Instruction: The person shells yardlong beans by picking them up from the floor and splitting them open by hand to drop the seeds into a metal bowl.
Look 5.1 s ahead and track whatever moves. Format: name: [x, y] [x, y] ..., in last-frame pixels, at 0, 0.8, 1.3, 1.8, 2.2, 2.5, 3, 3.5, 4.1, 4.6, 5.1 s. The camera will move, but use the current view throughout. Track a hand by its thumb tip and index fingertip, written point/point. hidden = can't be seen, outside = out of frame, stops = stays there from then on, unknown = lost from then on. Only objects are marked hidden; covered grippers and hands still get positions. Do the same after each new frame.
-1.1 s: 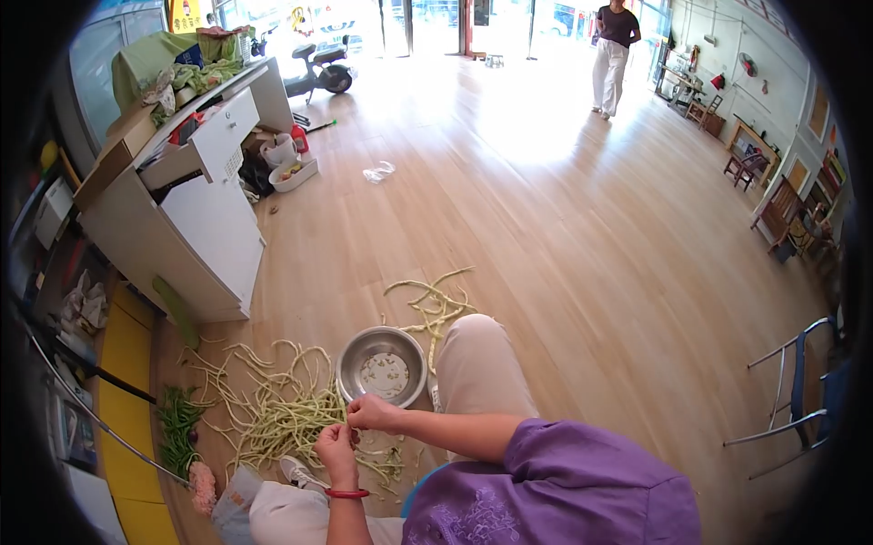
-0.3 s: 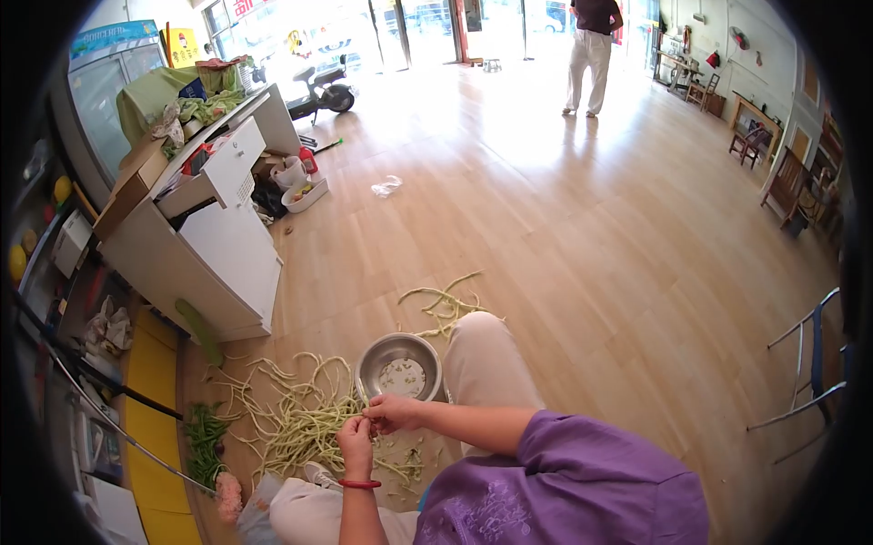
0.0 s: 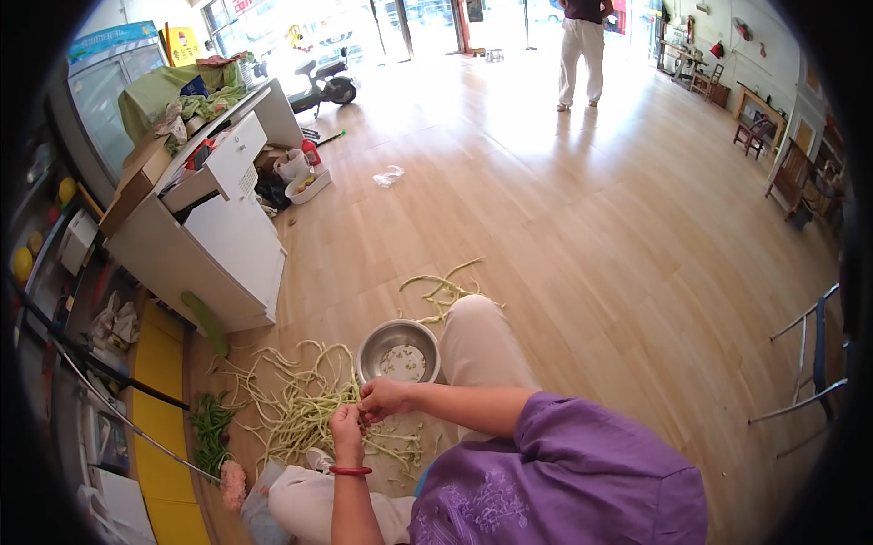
pale green yardlong bean pod: [357, 406] [345, 373] [360, 414] [330, 400] [345, 396] [348, 388] [345, 395] [347, 410] [352, 402] [356, 396] [357, 408]
left hand: [352, 404]/[361, 411] [347, 389]/[353, 393] [326, 399]/[330, 399] [331, 408]/[334, 410] [340, 404]/[343, 405] [347, 401]/[349, 404] [344, 407]/[349, 410] [342, 411]/[346, 409] [355, 399]/[361, 399] [357, 401]/[362, 402] [360, 410]/[364, 410]
right hand: [356, 406]/[365, 406] [359, 366]/[357, 361] [388, 402]/[385, 396] [399, 415]/[396, 413] [407, 415]/[402, 412] [409, 414]/[405, 412] [395, 420]/[392, 418] [348, 409]/[341, 401] [339, 452]/[326, 443] [388, 536]/outside [413, 526]/[413, 544]

